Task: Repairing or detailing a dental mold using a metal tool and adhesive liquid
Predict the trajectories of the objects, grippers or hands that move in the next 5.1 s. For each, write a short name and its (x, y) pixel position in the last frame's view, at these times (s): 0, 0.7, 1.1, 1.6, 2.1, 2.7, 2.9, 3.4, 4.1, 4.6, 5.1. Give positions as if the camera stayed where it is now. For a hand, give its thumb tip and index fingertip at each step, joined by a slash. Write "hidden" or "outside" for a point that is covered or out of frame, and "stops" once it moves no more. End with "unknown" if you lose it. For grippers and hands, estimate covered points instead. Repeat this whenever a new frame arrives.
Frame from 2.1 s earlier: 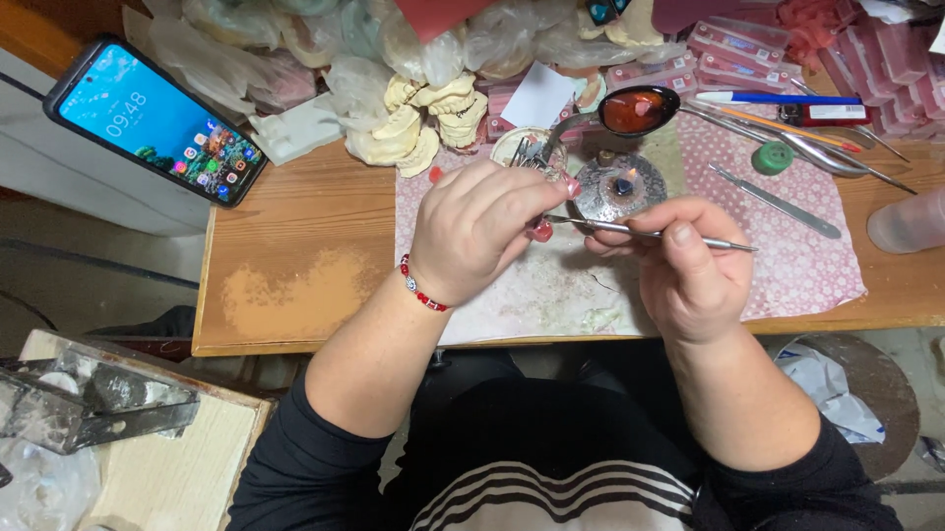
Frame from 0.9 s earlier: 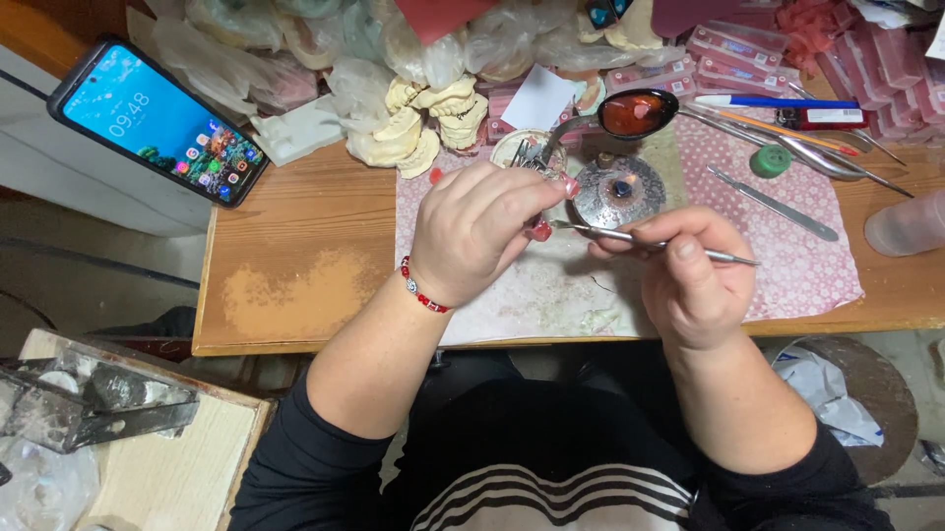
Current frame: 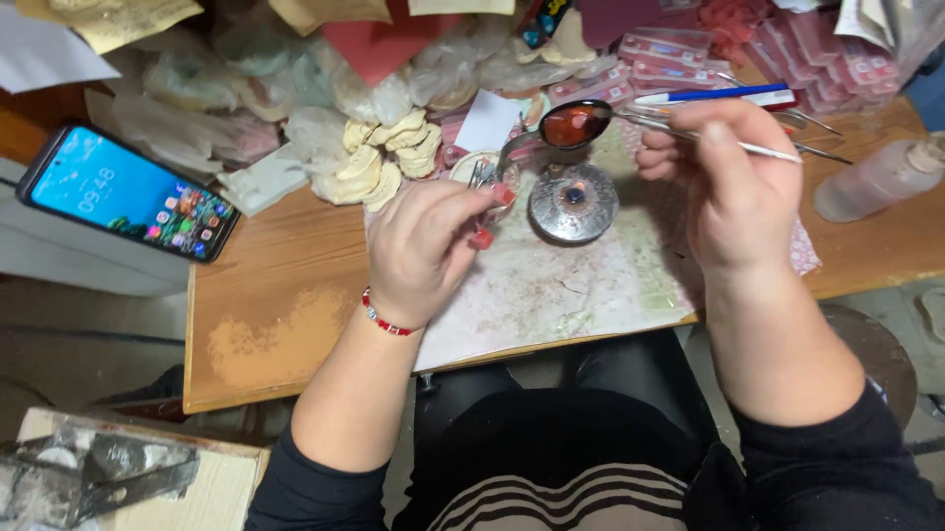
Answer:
metal wax carving tool: (703, 137) (723, 165) (668, 213) (659, 207) stops
red and pink wax denture base: (489, 218) (436, 207) (323, 246) (386, 261) (427, 264) (426, 273) (427, 271) (278, 320) (133, 504) (400, 304) (412, 275)
light blue dental cast: hidden (435, 270) (435, 270) (435, 270) (438, 272) (437, 270) (437, 268) (293, 305) (152, 472) (396, 288) (413, 266)
translucent plastic torch bottle: (879, 180) (879, 180) (879, 180) (879, 180) (879, 180) (879, 180) (879, 180) hidden hidden (901, 167) (612, 285)
left hand: (477, 212)/(490, 194) (435, 206)/(425, 182) (335, 256)/(306, 221) (389, 260)/(391, 242) (416, 267)/(440, 246) (425, 264)/(427, 241) (428, 267)/(434, 244) (279, 313)/(268, 282) (150, 504)/(112, 460) (419, 344)/(381, 271) (430, 308)/(383, 252)
right hand: (706, 121)/(679, 117) (706, 196)/(695, 155) (665, 222)/(661, 212) (610, 241)/(607, 243) (616, 242)/(614, 238) (613, 245)/(615, 242) (614, 246)/(613, 242) (545, 303)/(536, 277) outside (842, 203)/outside (577, 325)/(621, 262)

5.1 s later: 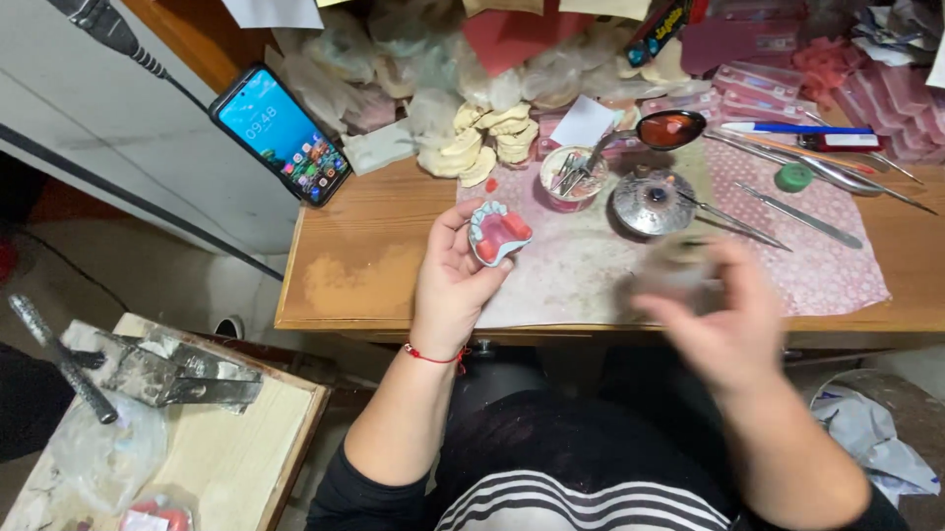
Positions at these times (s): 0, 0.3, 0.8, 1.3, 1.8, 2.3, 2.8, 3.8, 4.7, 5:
red and pink wax denture base: (501, 233) (490, 235) (478, 238) (492, 231) (508, 233) (511, 240) (508, 239) (499, 239) (447, 228) (272, 263)
light blue dental cast: (496, 233) (485, 234) (473, 235) (490, 230) (503, 232) (506, 238) (503, 239) (495, 237) (443, 227) (266, 264)
translucent plastic torch bottle: (676, 274) (553, 264) (573, 270) (674, 251) (577, 265) (568, 258) (565, 268) (549, 293) hidden hidden
left hand: (511, 265)/(480, 209) (502, 264)/(464, 207) (492, 266)/(454, 209) (474, 250)/(467, 204) (487, 254)/(481, 206) (490, 256)/(484, 209) (483, 257)/(477, 212) (442, 244)/(476, 209) (429, 247)/(418, 201) (270, 285)/(237, 246)
right hand: (640, 303)/(690, 252) (527, 294)/(560, 233) (561, 296)/(579, 239) (686, 240)/(700, 236) (562, 303)/(590, 229) (549, 287)/(580, 229) (546, 291)/(574, 238) (533, 326)/(556, 268) unknown

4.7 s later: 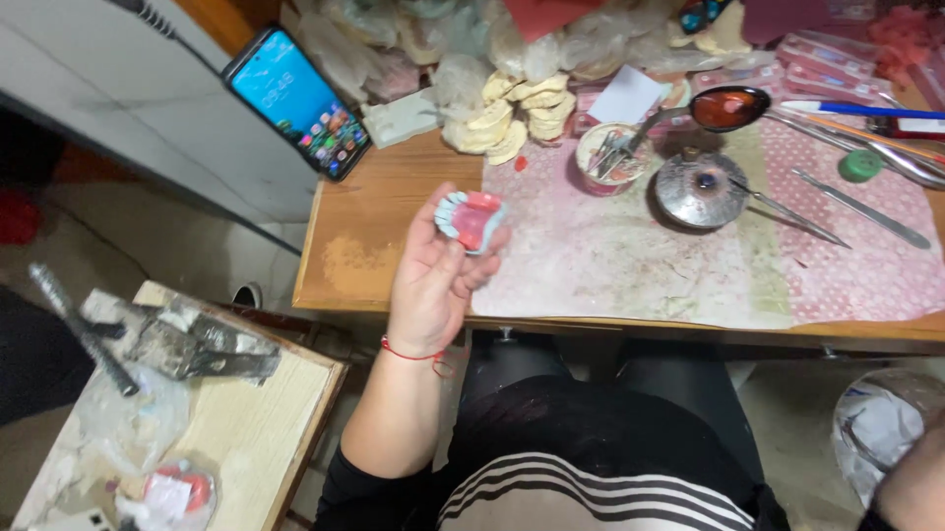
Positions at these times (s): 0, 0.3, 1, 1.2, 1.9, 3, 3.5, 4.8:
red and pink wax denture base: (474, 220) (290, 251) hidden hidden hidden hidden (330, 365) (365, 417)
light blue dental cast: (470, 220) (284, 252) (349, 230) (390, 217) (416, 241) (408, 234) (325, 370) (359, 421)
clear plastic bag: (131, 413) (131, 413) (131, 413) (131, 413) (131, 413) (131, 413) (131, 413) (136, 394)
handwritten white paper note: hidden hidden hidden hidden hidden hidden (106, 364) (144, 379)
left hand: (455, 241)/(443, 189) (287, 275)/(253, 232) (347, 250)/(353, 201) (370, 254)/(406, 219) (382, 262)/(409, 255) (404, 268)/(419, 212) (352, 395)/(313, 336) (116, 418)/(85, 381)

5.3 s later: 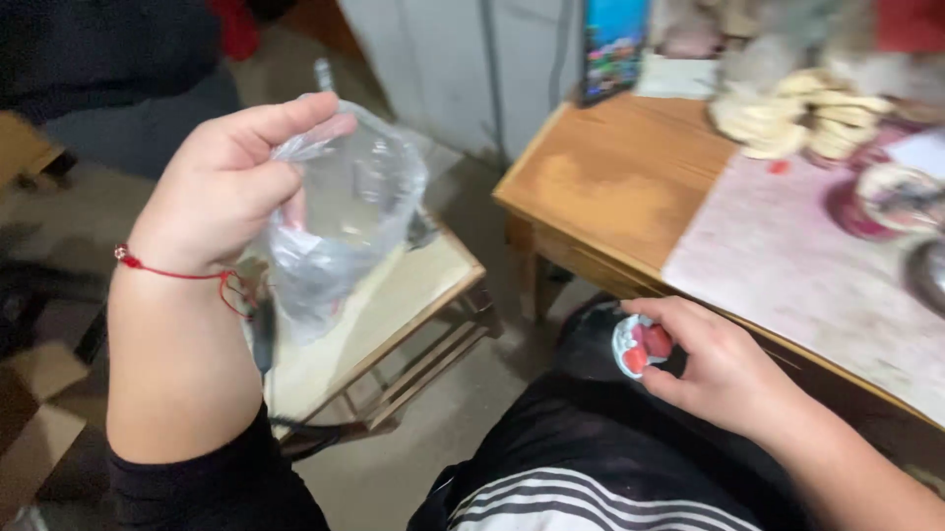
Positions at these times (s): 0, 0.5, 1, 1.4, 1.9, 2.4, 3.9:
red and pink wax denture base: (648, 345) (782, 313) (560, 206) (561, 199) (561, 189) (561, 180) (560, 160)
light blue dental cast: (639, 345) (770, 310) (557, 221) (555, 208) (554, 192) (552, 176) (562, 154)
clear plastic bag: (340, 214) (692, 148) (599, 158) (589, 163) (586, 152) (549, 144) (542, 127)
handwritten white paper note: (399, 200) (643, 164) hidden hidden hidden hidden (811, 280)
left hand: (305, 183)/(335, 109) (615, 194)/(658, 116) (565, 231)/(559, 166) (534, 229)/(567, 188) (545, 219)/(566, 163) (558, 233)/(562, 225) (770, 279)/(759, 278)
right hand: (644, 369)/(625, 309) (753, 335)/(756, 263) (565, 224)/(558, 187) (559, 185)/(545, 164) (667, 155)/(628, 144) (631, 194)/(627, 159) (803, 298)/(863, 291)

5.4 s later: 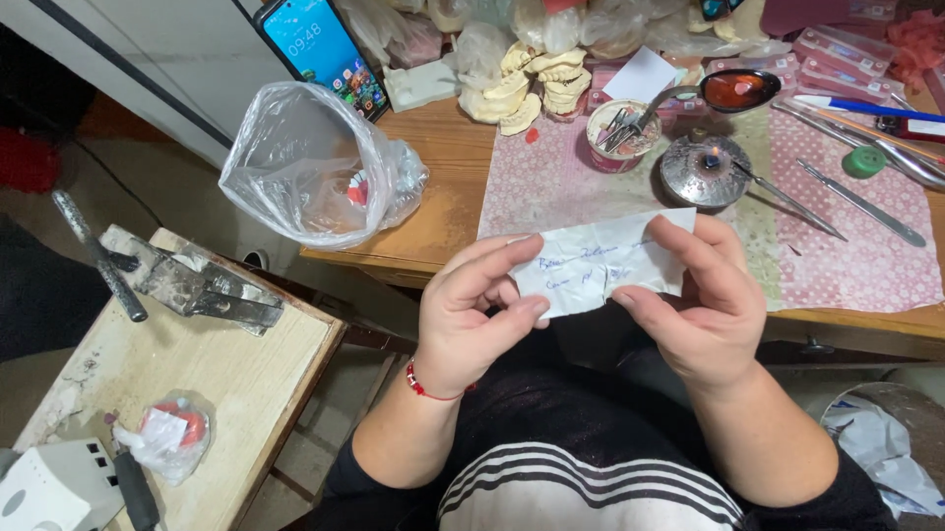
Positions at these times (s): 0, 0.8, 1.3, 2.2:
handwritten white paper note: (602, 263) (604, 268) (604, 273) (567, 268)
left hand: (541, 304)/(528, 242) (544, 311)/(535, 257) (532, 307)/(520, 254) (512, 309)/(497, 260)
right hand: (615, 291)/(664, 219) (622, 298)/(667, 232) (623, 289)/(647, 230) (614, 282)/(632, 233)

